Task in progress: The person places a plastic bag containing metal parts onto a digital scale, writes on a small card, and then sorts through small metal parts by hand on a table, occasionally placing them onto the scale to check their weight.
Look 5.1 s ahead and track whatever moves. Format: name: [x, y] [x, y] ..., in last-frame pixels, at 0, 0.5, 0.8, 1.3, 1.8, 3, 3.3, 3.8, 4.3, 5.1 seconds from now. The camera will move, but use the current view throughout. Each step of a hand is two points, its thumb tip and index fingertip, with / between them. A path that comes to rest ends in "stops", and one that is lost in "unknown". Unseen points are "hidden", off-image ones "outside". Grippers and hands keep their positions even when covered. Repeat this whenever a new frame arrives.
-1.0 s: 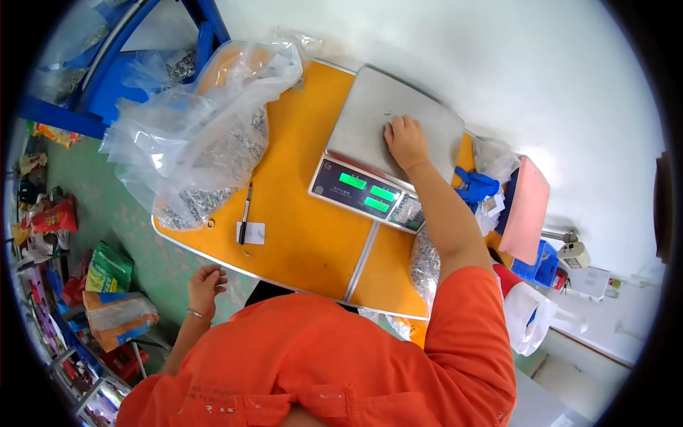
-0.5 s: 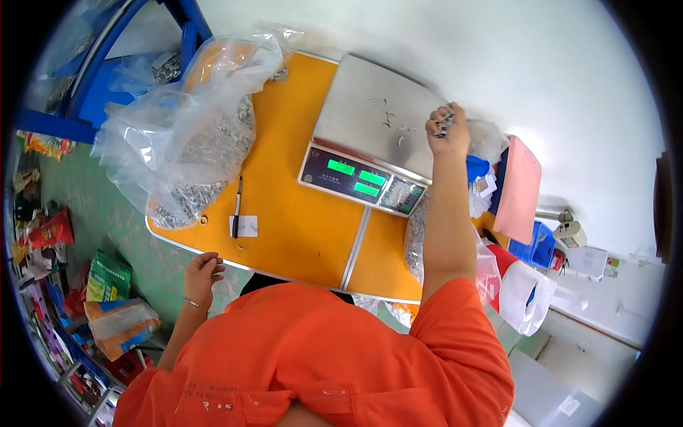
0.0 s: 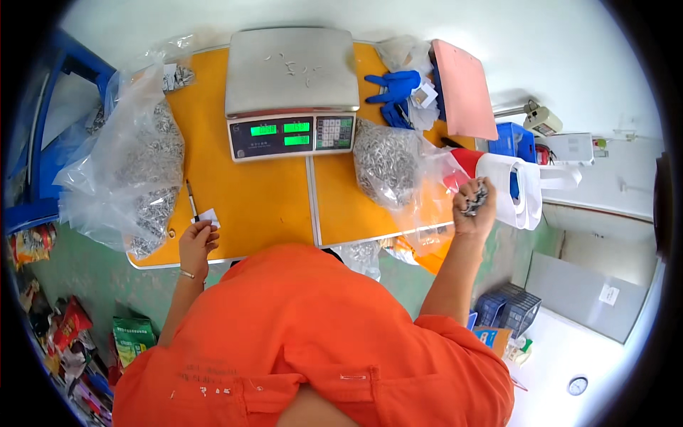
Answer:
left hand: [208, 224]/[210, 220] [213, 232]/[216, 227] [212, 239]/[214, 234] [210, 247]/[212, 242] [207, 249]/[208, 245] [199, 258]/[201, 253] [204, 244]/[206, 240] [212, 222]/[215, 219] [345, 186]/[357, 139] [432, 163]/[429, 161]
right hand: [489, 175]/[482, 178] [455, 165]/[452, 159] [464, 154]/[464, 147] [332, 83]/[338, 81] [306, 66]/[309, 62] [314, 36]/[313, 44] [289, 66]/[299, 65] [466, 126]/[457, 128] [462, 219]/[463, 219] [428, 191]/[437, 185]

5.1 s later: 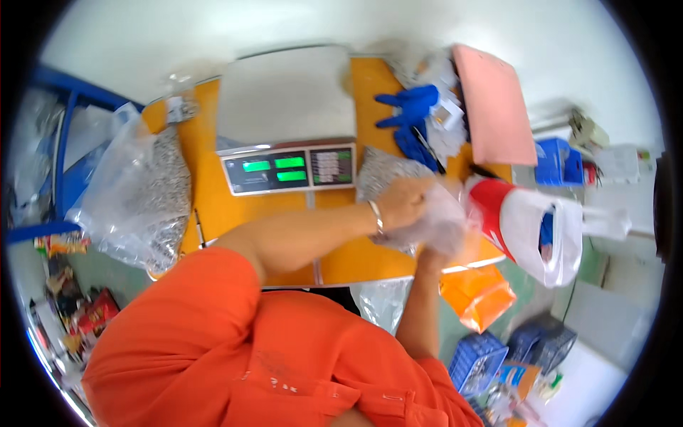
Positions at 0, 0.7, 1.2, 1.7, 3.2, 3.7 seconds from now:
smaller clear bag of metal parts: [408, 203] [376, 71] [265, 77] [270, 89] stops
black and silver pen: [200, 230] [200, 230] [200, 230] [200, 230] [200, 230] [314, 258]
blank white card: hidden hidden hidden hidden [239, 318] [278, 255]
left hand: [433, 197]/[431, 195] outside/[284, 24] [185, 33]/[202, 49] [169, 157]/[153, 151] [229, 318]/[232, 318] [268, 260]/[264, 254]
right hand: [439, 224]/[451, 217] [438, 26]/[488, 21] [301, 8]/[300, 19] [430, 117]/[448, 123] [214, 218]/[210, 217] [309, 248]/[308, 238]

